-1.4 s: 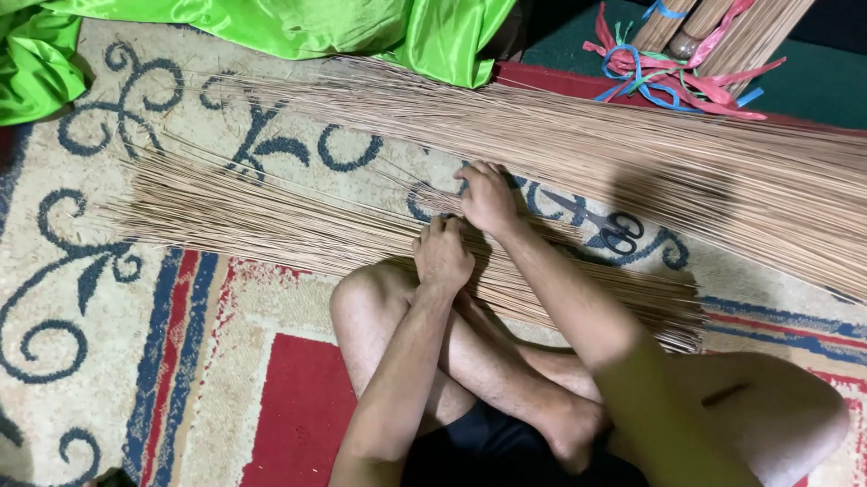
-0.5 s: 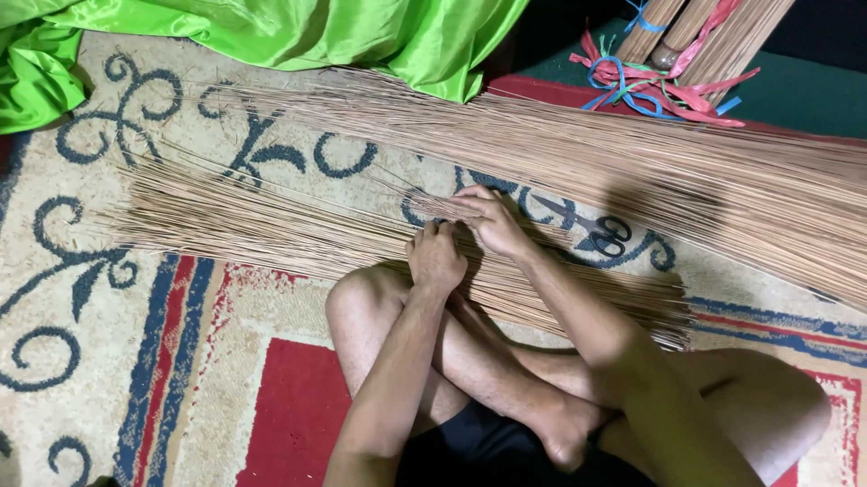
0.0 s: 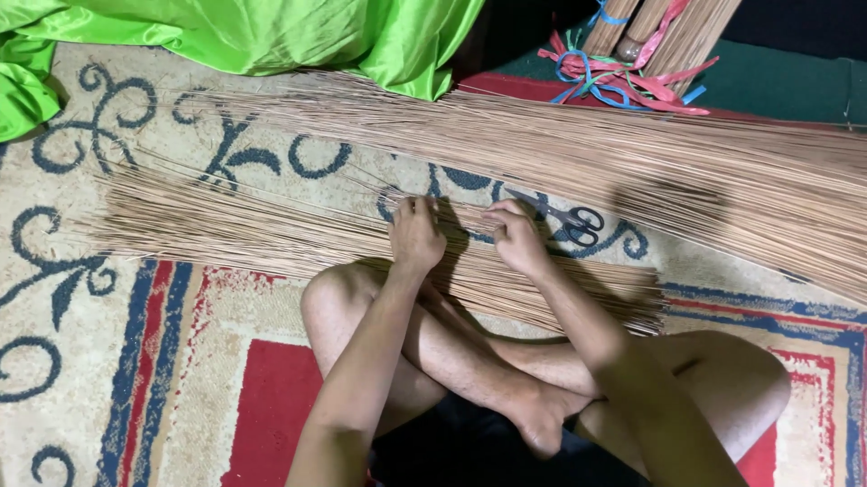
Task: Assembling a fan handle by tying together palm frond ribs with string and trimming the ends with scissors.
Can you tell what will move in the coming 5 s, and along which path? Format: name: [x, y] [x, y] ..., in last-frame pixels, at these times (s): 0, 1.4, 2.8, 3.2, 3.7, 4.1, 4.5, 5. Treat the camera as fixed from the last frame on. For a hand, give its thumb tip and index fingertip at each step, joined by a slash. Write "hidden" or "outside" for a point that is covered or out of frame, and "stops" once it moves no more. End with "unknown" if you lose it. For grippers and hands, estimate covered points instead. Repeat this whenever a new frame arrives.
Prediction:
small bunch of short palm rib offcuts: [458, 212] [459, 217] [457, 214] [455, 205] [463, 178] [449, 207] [458, 205] [466, 206]
left hand: [434, 228]/[429, 207] [426, 225]/[431, 214] [405, 207]/[407, 209] [404, 215]/[406, 219] [422, 205]/[417, 205] [422, 226]/[420, 220] [431, 206]/[434, 181] [442, 220]/[442, 189]
right hand: [501, 231]/[482, 220] [476, 229]/[475, 215] [447, 222]/[442, 193] [448, 206]/[454, 198] [467, 198]/[459, 177] [443, 215]/[434, 192] [490, 207]/[479, 171] [490, 228]/[487, 191]

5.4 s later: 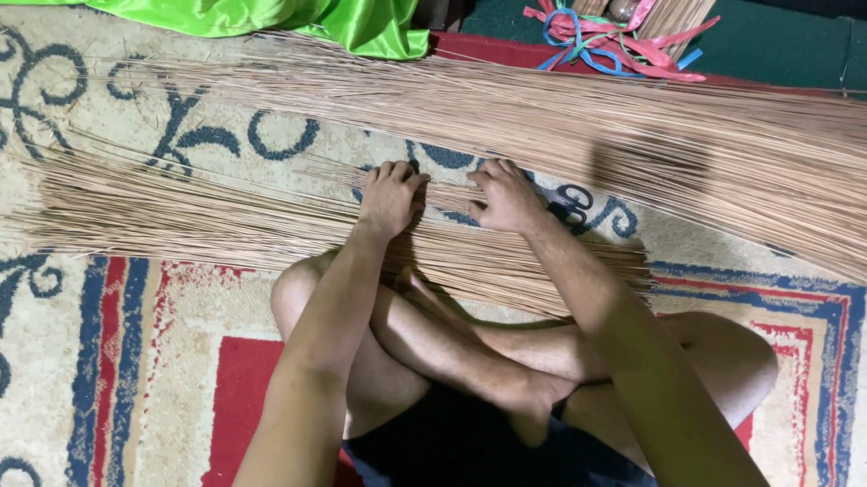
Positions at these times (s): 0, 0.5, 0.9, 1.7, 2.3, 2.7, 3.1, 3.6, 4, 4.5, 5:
small bunch of short palm rib offcuts: [444, 196] [453, 186] [455, 217] stops
long thin palm ribs: hidden hidden hidden [489, 220] [461, 236] [417, 232] [421, 227] [413, 210] [402, 211] [396, 210] [407, 219]
left hand: [420, 210]/[422, 179] [426, 203]/[439, 180] [435, 196]/[428, 165] [439, 217]/[441, 213] [500, 248]/[500, 247] [455, 242]/[448, 234] [532, 255]/[537, 254] [533, 237]/[541, 229] [523, 236]/[531, 232] [521, 235]/[529, 231] [524, 221]/[526, 219]
right hand: [470, 206]/[471, 178] [499, 157]/[502, 154] [502, 156]/[506, 153] [589, 244]/[587, 241] [570, 261]/[568, 256] [609, 263]/[603, 257] [593, 276]/[585, 271] [646, 253]/[638, 249] [638, 250]/[630, 243] [645, 250]/[635, 245] [675, 258]/[683, 242]

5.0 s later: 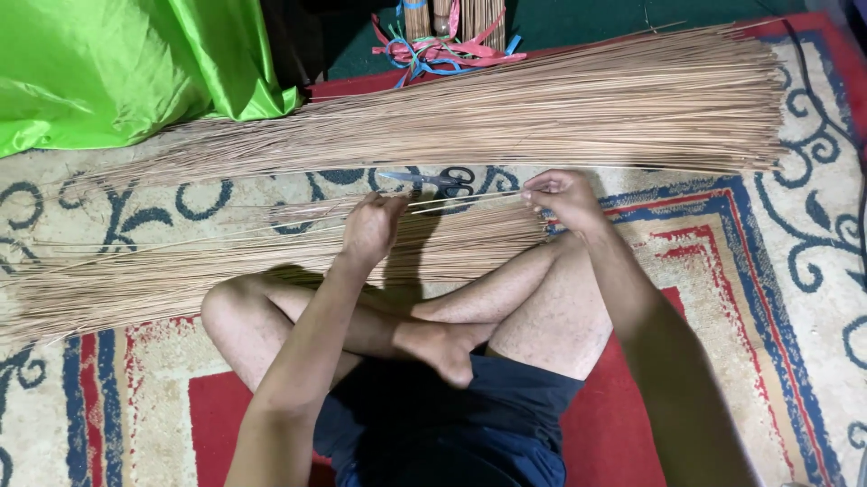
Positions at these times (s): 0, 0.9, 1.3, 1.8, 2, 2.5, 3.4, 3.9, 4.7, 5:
long thin palm ribs: [291, 233] [276, 263] [271, 258] [268, 267] [265, 269] [306, 254] [355, 245] [380, 245] [429, 242] [463, 245]
left hand: [400, 210]/[403, 209] [411, 223]/[416, 229] [416, 223]/[420, 231] [401, 228]/[404, 241] [401, 231]/[405, 235] [421, 235]/[423, 239] [405, 250]/[413, 246] [400, 253]/[410, 250] [395, 253]/[400, 252] [413, 254]/[418, 256]
right hand: [527, 200]/[527, 185] [533, 192]/[561, 178] [544, 193]/[576, 181] [540, 191]/[566, 179] [546, 193]/[579, 185] [454, 237]/[453, 234] [467, 243]/[460, 242] [451, 246]/[450, 245] [459, 247]/[458, 247] [456, 249]/[457, 250]

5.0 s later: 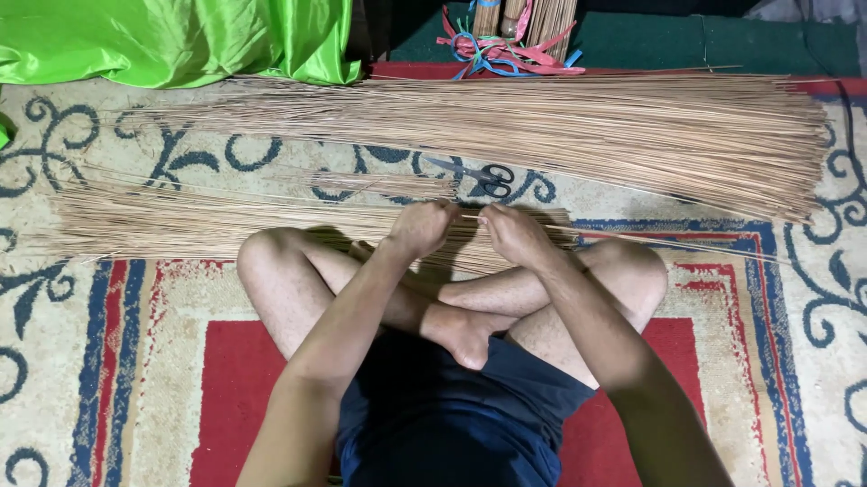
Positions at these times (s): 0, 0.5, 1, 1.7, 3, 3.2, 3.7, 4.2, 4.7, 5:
black-handled scissors: [474, 173] [474, 173] [474, 173] [474, 173] [456, 161] [444, 160] [448, 165] [425, 164] [422, 163] [417, 161]
long thin palm ribs: [494, 221] [541, 236] [548, 239] [557, 254] [407, 197] stops
left hand: [446, 220]/[449, 224] [407, 216]/[411, 217] [415, 211]/[410, 209] [398, 188]/[403, 176] [393, 190]/[394, 185] [395, 191]/[396, 187] [400, 192]/[396, 189] stops
right hand: [488, 222]/[488, 225] [497, 232]/[491, 232] [445, 204]/[440, 210] [447, 209]/[443, 216] [487, 180]/[483, 167] [464, 189]/[468, 167] [461, 176]/[477, 169] [439, 171]/[458, 163] [441, 162]/[452, 158] [436, 162]/[448, 157]

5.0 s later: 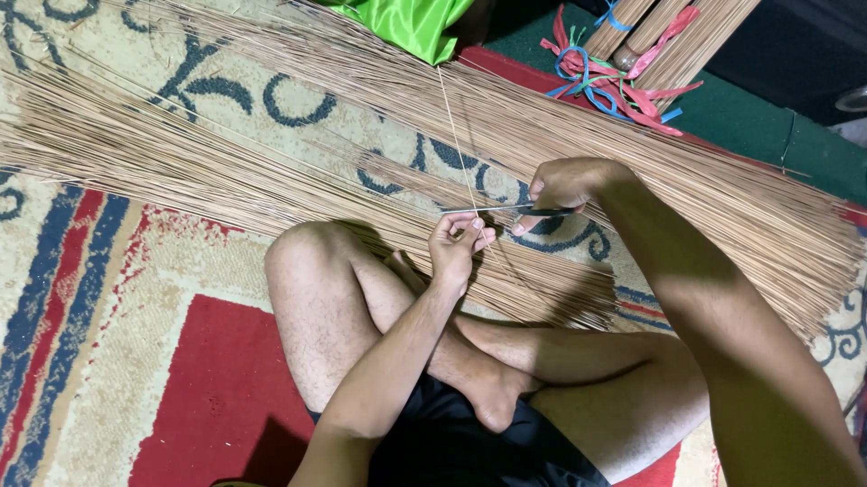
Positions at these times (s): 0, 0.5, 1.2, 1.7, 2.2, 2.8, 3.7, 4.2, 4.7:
black-handled scissors: [518, 208] [515, 206] [510, 206] [499, 207] [516, 189] [540, 210] [537, 222] stops
long thin palm ribs: [478, 227] [477, 226] [475, 227] [464, 228] [568, 314] [572, 326] [609, 326] [652, 350] [622, 316]
left hand: [475, 220]/[473, 214] [473, 218]/[471, 213] [471, 222]/[469, 216] [463, 224]/[463, 218] [458, 227]/[458, 220] [455, 228]/[455, 221] [402, 172]/[399, 169] [492, 263]/[498, 256] [435, 232]/[438, 211]
right hand: [537, 218]/[553, 218] [538, 214]/[545, 217] [529, 220]/[546, 208] [512, 231]/[529, 210] [530, 212]/[540, 197] [559, 239]/[564, 224] [545, 285]/[538, 298] [533, 288]/[522, 286] [578, 295]/[569, 296]

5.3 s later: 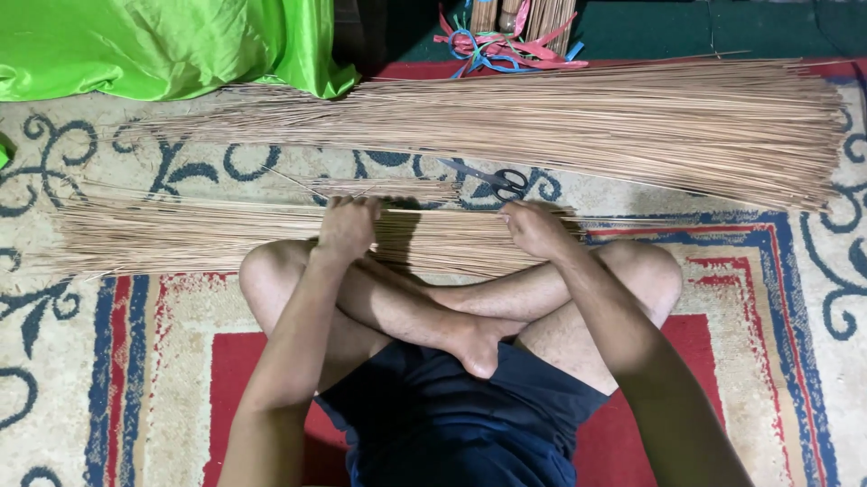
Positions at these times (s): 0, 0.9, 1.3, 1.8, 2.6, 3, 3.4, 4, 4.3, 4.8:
short thin palm rib tip: [303, 187] [303, 187] [303, 187] [303, 187] [270, 186] [281, 188] [297, 186] hidden hidden hidden
left hand: [363, 220]/[371, 212] [388, 240]/[391, 231] [394, 229]/[388, 225] [393, 234]/[387, 227] [303, 203]/[309, 203] [308, 201]/[313, 198] [321, 203]/[326, 200] [354, 207]/[363, 193] [377, 205]/[374, 189] [396, 200]/[396, 198]
right hand: [506, 221]/[504, 223] [473, 229]/[469, 226] [471, 230]/[469, 227] [470, 235]/[468, 231] [428, 241]/[427, 234] [422, 242]/[422, 237] [422, 240]/[422, 235] [453, 186]/[455, 177] [471, 191]/[471, 183] [472, 196]/[471, 183]

